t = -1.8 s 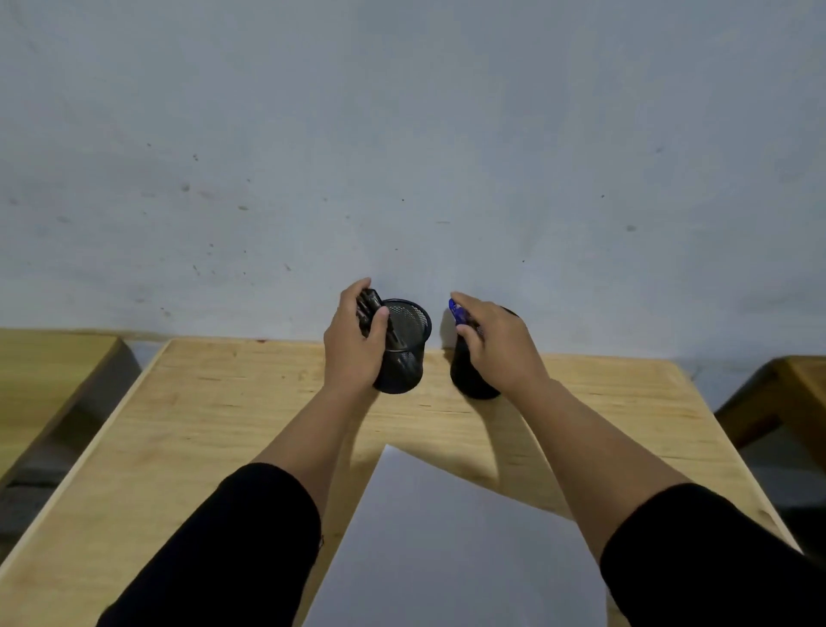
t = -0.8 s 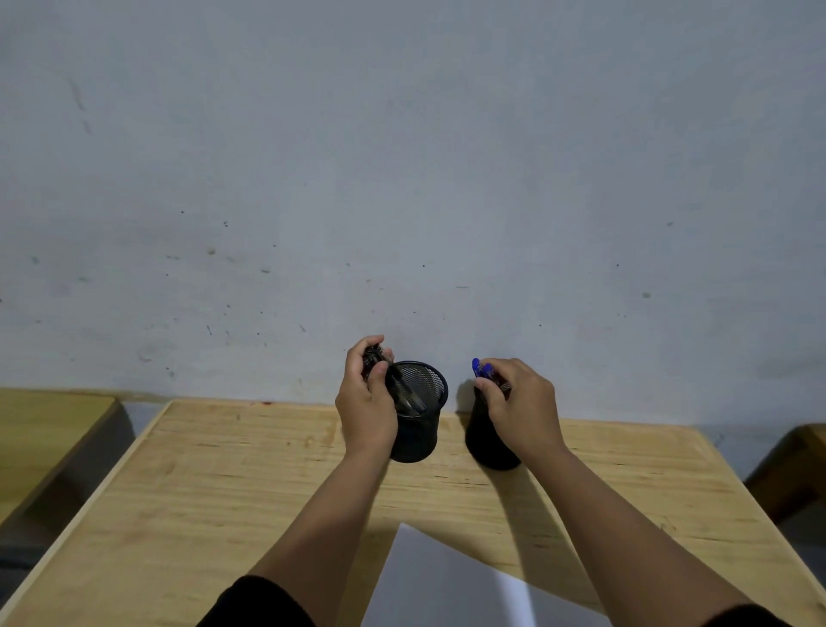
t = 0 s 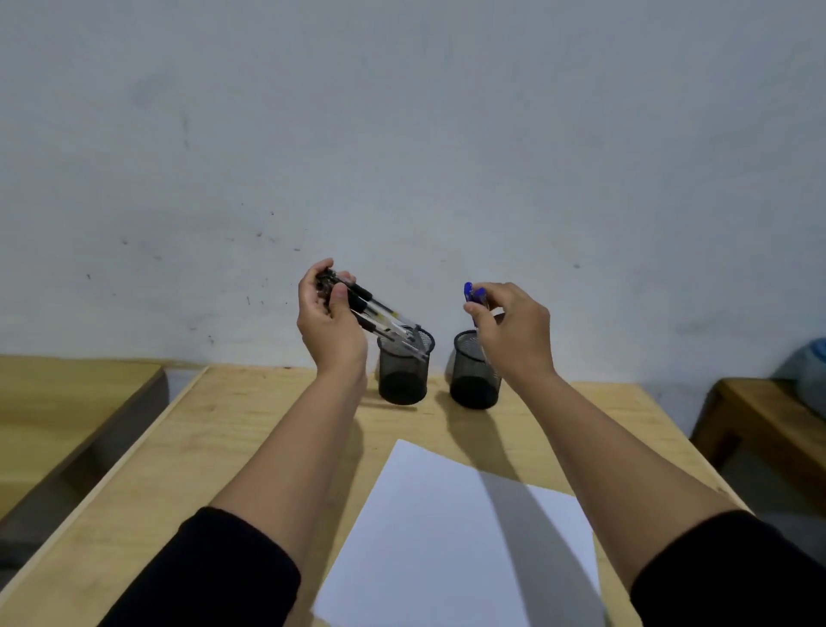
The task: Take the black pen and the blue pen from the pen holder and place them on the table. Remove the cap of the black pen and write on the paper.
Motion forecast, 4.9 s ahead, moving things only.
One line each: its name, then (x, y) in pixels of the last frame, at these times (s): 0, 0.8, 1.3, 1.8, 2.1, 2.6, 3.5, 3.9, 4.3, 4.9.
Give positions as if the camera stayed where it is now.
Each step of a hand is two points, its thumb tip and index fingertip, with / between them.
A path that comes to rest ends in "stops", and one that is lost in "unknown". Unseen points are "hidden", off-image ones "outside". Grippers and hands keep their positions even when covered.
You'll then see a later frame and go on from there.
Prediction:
black gel pen: (391, 339) (386, 457) (374, 459) (384, 430) (426, 426) (488, 431) (451, 553) (386, 580) (381, 595) (383, 593)
black gel pen: (374, 306) (383, 420) stops
pair of blue gel pens: (483, 300) (484, 439) (480, 433) stops
left hand: (336, 290)/(333, 264) (344, 410)/(335, 399) (338, 440)/(341, 438) (340, 437)/(348, 433) (378, 432)/(381, 431) (354, 455)/(359, 452) (364, 585)/(372, 553) (359, 583)/(371, 558) (363, 582)/(368, 552) (361, 581)/(368, 550)
right hand: (470, 301)/(468, 295) (445, 431)/(437, 421) (422, 437)/(413, 425) (402, 425)/(402, 422) (398, 423)/(392, 430) (461, 426)/(453, 430) (408, 570)/(394, 576) (348, 622)/outside outside outside

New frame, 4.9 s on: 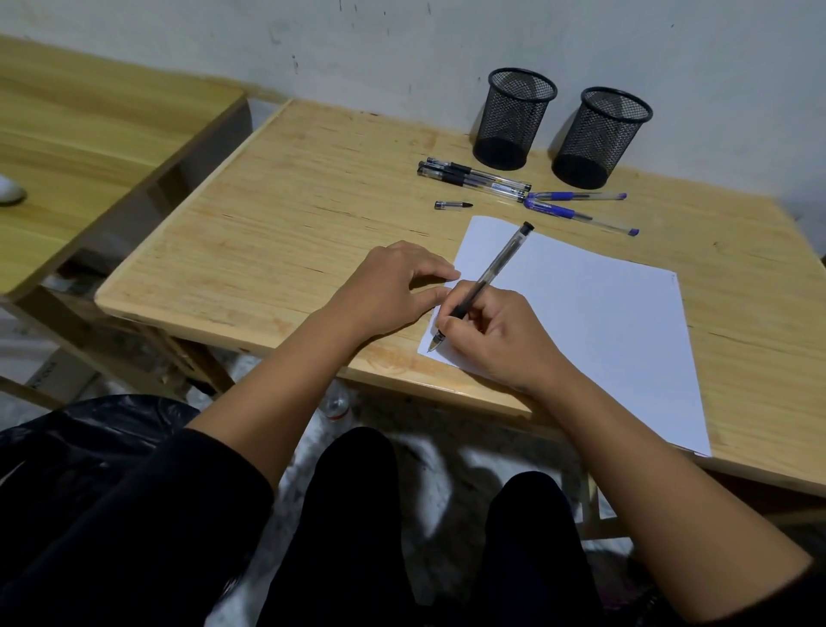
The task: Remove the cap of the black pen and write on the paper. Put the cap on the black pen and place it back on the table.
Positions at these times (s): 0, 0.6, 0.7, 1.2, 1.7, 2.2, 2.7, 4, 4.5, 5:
black gel pen: (483, 283) (488, 281) (491, 278) (578, 226) (583, 201) (577, 186) (577, 207) (725, 247) outside outside
clear pen cap with black clip: (452, 204) (452, 204) (452, 204) (454, 203) (455, 198) (472, 190) (484, 195) hidden hidden hidden
left hand: (453, 287)/(459, 269) (452, 287)/(458, 269) (453, 289)/(459, 270) (447, 223)/(445, 195) (447, 195)/(450, 196) (476, 187)/(490, 184) (476, 191)/(496, 189) (612, 187)/(581, 171) outside outside
right hand: (441, 317)/(430, 323) (447, 311)/(436, 319) (449, 304)/(439, 314) (536, 219)/(516, 225) (547, 193)/(536, 202) (539, 179)/(530, 188) (547, 196)/(551, 191) (761, 196)/(764, 187) outside outside

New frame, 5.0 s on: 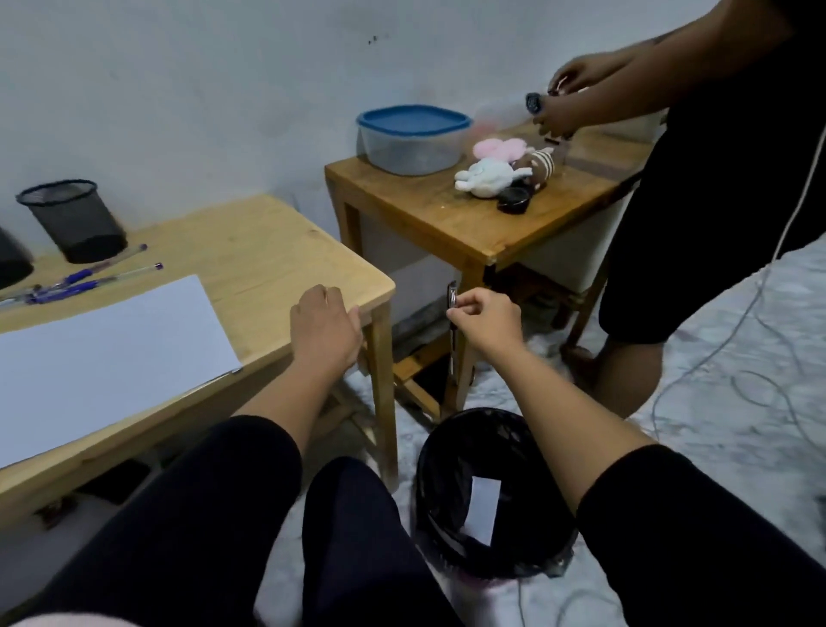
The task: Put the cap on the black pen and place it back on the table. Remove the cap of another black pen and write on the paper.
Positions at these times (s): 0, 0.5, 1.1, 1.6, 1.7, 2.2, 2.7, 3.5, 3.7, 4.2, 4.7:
black gel pen: outside outside outside outside outside outside outside outside outside (41, 297) outside
left hand: (355, 304)/(333, 297) (351, 307)/(332, 299) (153, 215)/(130, 212) outside outside outside outside outside outside outside outside
right hand: (450, 308)/(453, 303) (440, 326)/(446, 308) (244, 210)/(261, 190) outside outside outside outside outside outside outside outside

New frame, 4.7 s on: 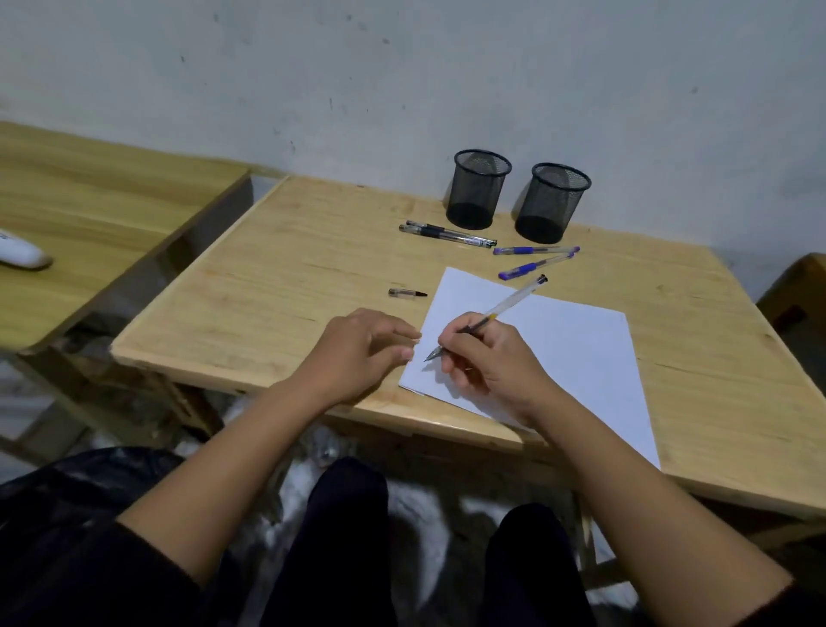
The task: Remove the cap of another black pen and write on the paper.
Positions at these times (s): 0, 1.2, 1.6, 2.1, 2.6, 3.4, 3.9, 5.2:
black gel pen: (487, 318) (451, 329) (455, 329) (457, 328) (486, 328) (508, 276) (515, 270) (413, 295)
clear pen cap with black clip: (407, 293) (407, 293) (407, 293) (407, 293) (407, 293) (422, 272) (451, 269) hidden
left hand: (410, 350)/(418, 334) (412, 364)/(417, 347) (413, 364)/(417, 347) (411, 364)/(416, 346) (403, 329)/(407, 309) (421, 270)/(432, 268) (441, 268)/(457, 268) (382, 248)/(384, 244)
right hand: (443, 336)/(439, 345) (404, 366)/(403, 370) (406, 363)/(405, 370) (411, 360)/(407, 369) (440, 325)/(424, 326) (476, 263)/(472, 264) (479, 261)/(476, 266) (419, 264)/(438, 231)

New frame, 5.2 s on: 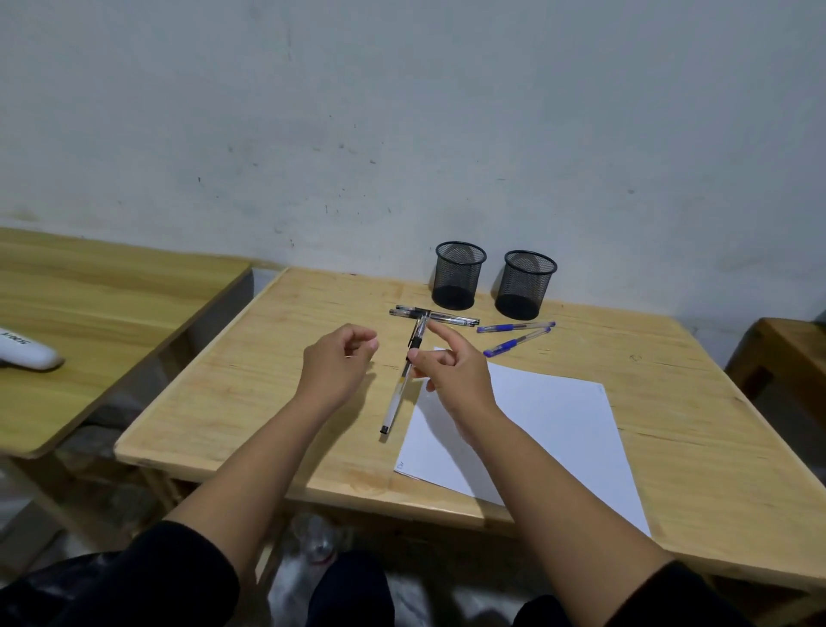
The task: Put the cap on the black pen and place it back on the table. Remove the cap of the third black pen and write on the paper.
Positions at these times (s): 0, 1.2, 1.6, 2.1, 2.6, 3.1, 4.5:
black gel pen: (405, 375) (376, 355) (394, 360) stops
black gel pen: (432, 318) (432, 318) (429, 314) (429, 319) (438, 293) (498, 322) (467, 396)
left hand: (375, 337)/(376, 333) (347, 341)/(344, 329) (396, 306)/(397, 298) (395, 311)/(400, 311) (389, 286)/(402, 285) (450, 313)/(459, 310) (409, 427)/(417, 415)
right hand: (409, 351)/(425, 319) (382, 331)/(382, 331) (435, 314)/(431, 313) (430, 311)/(430, 309) (442, 287)/(441, 290) (465, 311)/(464, 317) (431, 415)/(424, 426)

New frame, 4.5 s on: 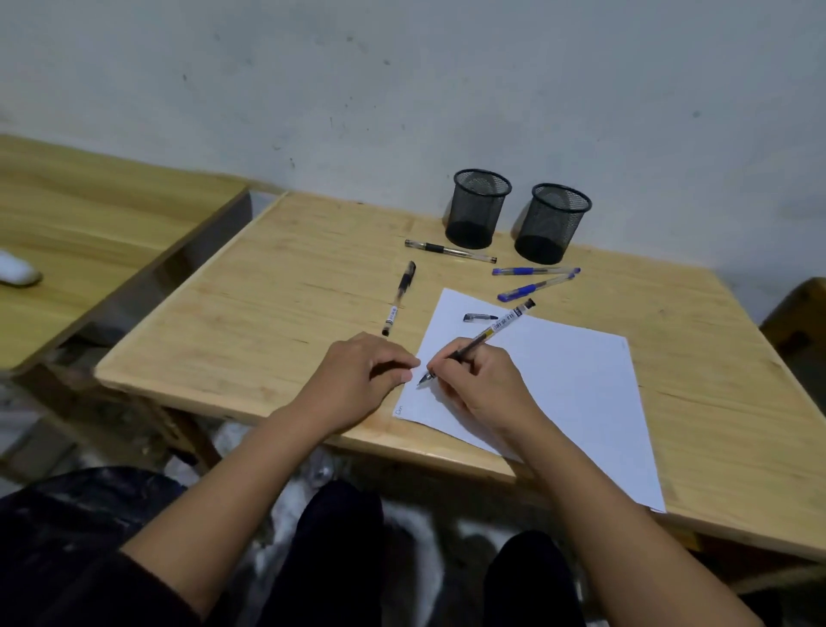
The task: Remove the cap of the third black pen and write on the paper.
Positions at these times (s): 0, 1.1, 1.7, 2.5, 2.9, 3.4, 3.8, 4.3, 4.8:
black gel pen: (478, 341) (452, 350) (454, 350) (564, 330) (582, 316) (595, 302) (581, 298) (501, 289) (434, 309)
clear pen cap with black clip: (480, 317) (480, 317) (480, 317) (480, 317) (486, 309) (497, 292) (508, 293) hidden hidden
left hand: (412, 370)/(421, 359) (409, 371)/(419, 359) (412, 370)/(419, 358) (465, 318)/(466, 299) (478, 307)/(482, 305) (488, 289)/(497, 288) (492, 287)/(504, 290) (434, 252)/(458, 251) (433, 233)/(451, 217)
right hand: (436, 360)/(427, 371) (411, 377)/(407, 386) (414, 376)/(408, 385) (526, 316)/(513, 311) (546, 307)/(542, 306) (553, 297)/(553, 298) (538, 292)/(541, 298) (519, 305)/(511, 296) (432, 291)/(437, 268)

